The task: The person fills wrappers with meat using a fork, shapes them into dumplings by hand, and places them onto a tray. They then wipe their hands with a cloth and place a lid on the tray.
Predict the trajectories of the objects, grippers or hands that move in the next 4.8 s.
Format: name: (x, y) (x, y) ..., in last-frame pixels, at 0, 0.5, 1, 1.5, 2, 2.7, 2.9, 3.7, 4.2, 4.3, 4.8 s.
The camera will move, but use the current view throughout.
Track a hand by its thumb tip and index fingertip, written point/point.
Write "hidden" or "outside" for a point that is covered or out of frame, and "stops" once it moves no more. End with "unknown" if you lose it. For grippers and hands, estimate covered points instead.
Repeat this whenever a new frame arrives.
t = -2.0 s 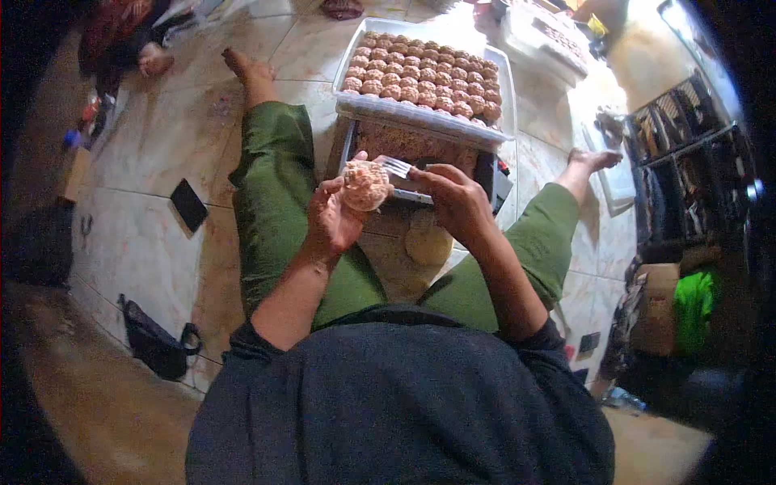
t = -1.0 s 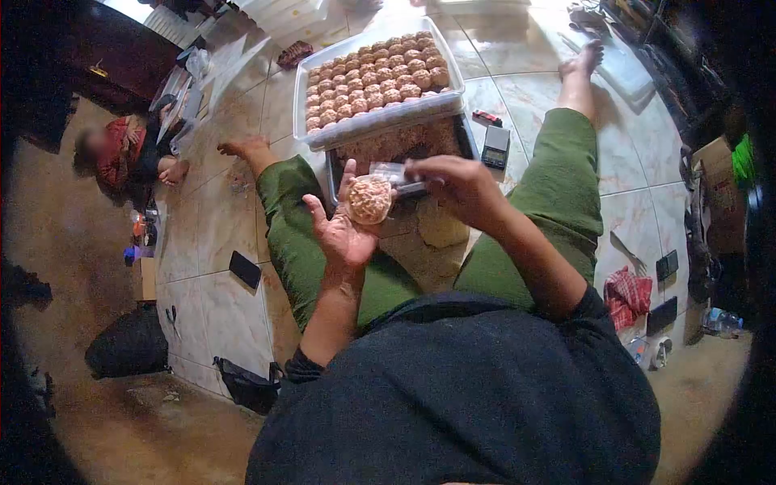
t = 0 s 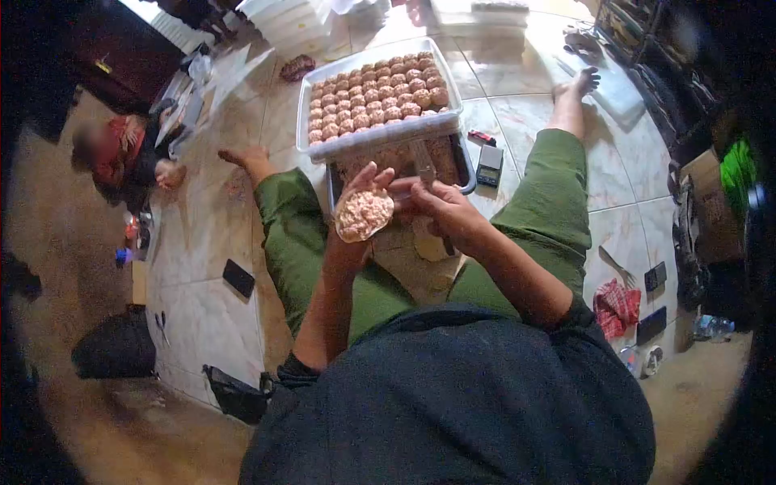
metal fork: (426, 170) (394, 214) (377, 225) (382, 223) (363, 221) hidden hidden (368, 223) (369, 216) (385, 190) (363, 227)
meat-filled dumpling: (364, 213) (360, 229) (357, 213) (357, 226) (336, 220) (331, 222) (335, 229) (344, 223) (343, 219) (342, 214) (348, 223)
left hand: (379, 204)/(363, 160) (393, 225)/(356, 166) (392, 223)/(326, 172) (403, 231)/(305, 172) (385, 218)/(285, 177) (372, 219)/(289, 174) (383, 231)/(294, 179) (372, 228)/(363, 219) (372, 212)/(347, 186) (379, 224)/(324, 174) (367, 225)/(362, 217)
right hand: (414, 183)/(402, 190) (401, 225)/(396, 211) (387, 233)/(384, 249) (387, 232)/(392, 235) (379, 239)/(383, 250) (372, 237)/(382, 237) (371, 253)/(362, 245) (385, 227)/(373, 213) (388, 217)/(380, 201) (399, 197)/(393, 185) (383, 228)/(373, 216)

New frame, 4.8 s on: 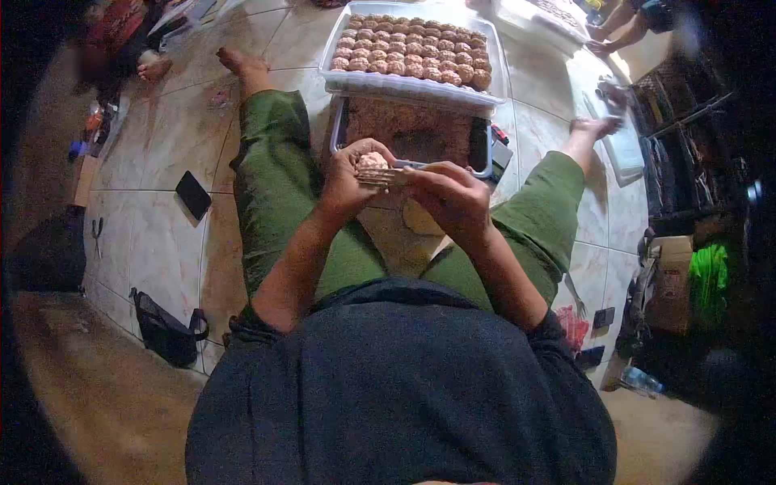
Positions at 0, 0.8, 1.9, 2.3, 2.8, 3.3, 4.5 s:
metal fork: (393, 177) (451, 133) (383, 150) (395, 171) (396, 165) (389, 167) hidden
meat-filled dumpling: (372, 166) (350, 149) (359, 156) (364, 162) (367, 168) (368, 167) (341, 159)
left hand: (393, 176)/(390, 165) (376, 160)/(320, 106) (384, 167)/(371, 155) (393, 176)/(383, 163) (399, 172)/(382, 134) (386, 174)/(385, 150) (367, 160)/(357, 145)
right hand: (415, 186)/(410, 169) (456, 142)/(457, 141) (413, 162)/(393, 149) (428, 182)/(410, 172) (425, 178)/(415, 166) (413, 184)/(406, 171) (439, 132)/(437, 128)

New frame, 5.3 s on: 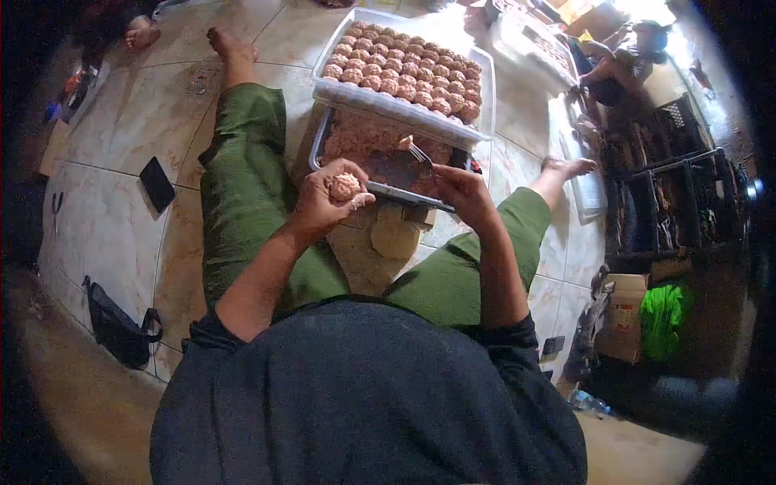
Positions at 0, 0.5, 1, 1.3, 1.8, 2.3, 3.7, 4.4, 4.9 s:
metal fork: (424, 159) (399, 203) (428, 175) (384, 208) (399, 192) (393, 211) (378, 220) (406, 194) (379, 219)
meat-filled dumpling: (344, 187) (357, 202) (364, 191) (360, 208) (359, 202) (364, 199) (358, 207) (367, 204) (355, 209)
left hand: (370, 203)/(363, 178) (385, 218)/(369, 204) (392, 216)/(351, 131) (379, 214)/(379, 183) (378, 211)/(363, 199) (375, 199)/(351, 140) (376, 222)/(374, 211) (391, 226)/(352, 137) (377, 228)/(372, 212)
right hand: (439, 179)/(430, 166) (439, 220)/(420, 204) (443, 210)/(437, 190) (406, 230)/(402, 212) (422, 220)/(419, 201) (407, 242)/(399, 220) (402, 243)/(393, 221) (430, 224)/(423, 205) (409, 231)/(398, 215)

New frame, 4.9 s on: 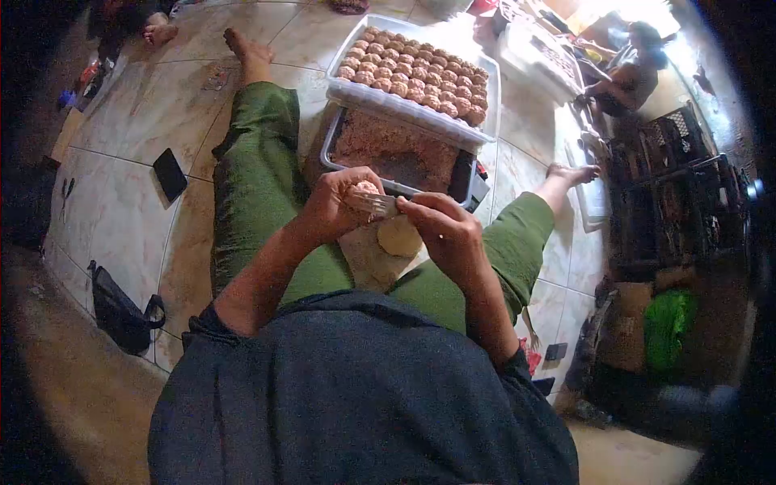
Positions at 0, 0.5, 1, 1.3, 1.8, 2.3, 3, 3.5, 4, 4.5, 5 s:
metal fork: (386, 204) (433, 180) (382, 198) (393, 186) hidden hidden hidden hidden hidden hidden hidden
meat-filled dumpling: (364, 194) (358, 190) (357, 191) (354, 187) (367, 182) (482, 116) (471, 118) (474, 123) (475, 127) stops
left hand: (383, 213)/(379, 198) (385, 205)/(378, 162) (379, 200)/(373, 157) (379, 202)/(366, 154) (387, 221)/(362, 136) (322, 146)/(323, 138) (321, 136)/(321, 130) (321, 137)/(323, 131) (322, 138)/(321, 133) (321, 154)/(320, 148) (399, 239)/(421, 217)
right hand: (415, 217)/(404, 200) (449, 203)/(448, 185) (404, 221)/(399, 203) (416, 206)/(410, 187) (371, 203)/(375, 153) (473, 122)/(473, 111) (465, 98)/(477, 109) (462, 92)/(468, 98) (470, 100)/(476, 96) (493, 103)/(491, 92) (500, 197)/(511, 181)

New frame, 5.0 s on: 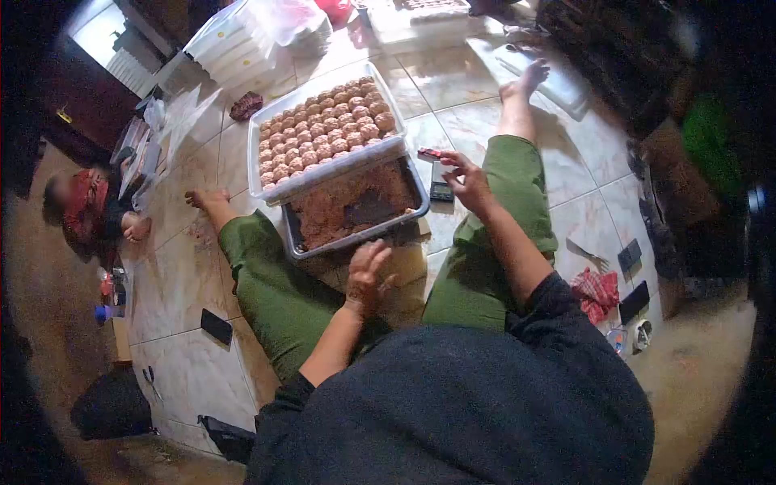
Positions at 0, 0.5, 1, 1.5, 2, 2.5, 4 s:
round dumpling wrapper: hidden hidden (391, 267) (348, 260) (265, 252) (270, 243) (275, 244)
left hand: (388, 275)/(387, 248) (398, 280)/(400, 263) (377, 286)/(374, 269) (347, 260)/(341, 254) (262, 249)/(260, 239) (266, 243)/(263, 236) (272, 244)/(268, 235)
right hand: (445, 176)/(443, 153) (449, 184)/(448, 170) (443, 188)/(441, 176) (444, 176)/(444, 176) (401, 127)/(395, 111) (385, 124)/(365, 90) (383, 136)/(368, 115)

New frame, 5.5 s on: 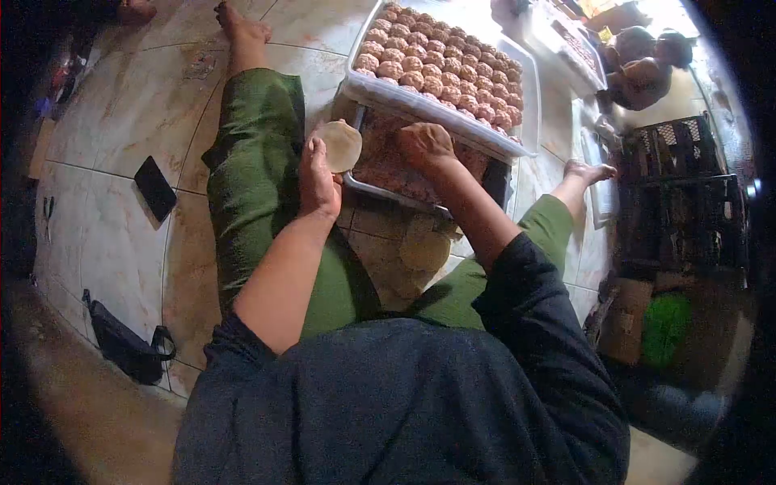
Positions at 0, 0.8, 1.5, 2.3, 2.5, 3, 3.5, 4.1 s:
metal fork: hidden (422, 146) (374, 164) (395, 138) (407, 149) (429, 223) (486, 259) (488, 236)
round dumpling wrapper: (337, 147) (342, 149) (321, 149) (312, 145) (338, 153) (410, 210) (463, 245) (442, 232)
left hand: (315, 138)/(326, 125) (320, 132)/(340, 118) (278, 136)/(315, 117) (251, 141)/(308, 117) (273, 137)/(336, 120) (415, 198)/(413, 160) (436, 207)/(474, 197) (368, 189)/(453, 187)
right hand: (407, 145)/(411, 146) (433, 158)/(432, 154) (399, 177)/(394, 165) (405, 150)/(409, 144) (421, 168)/(419, 155) (444, 244)/(437, 231) (502, 273)/(499, 263) (512, 255)/(508, 242)

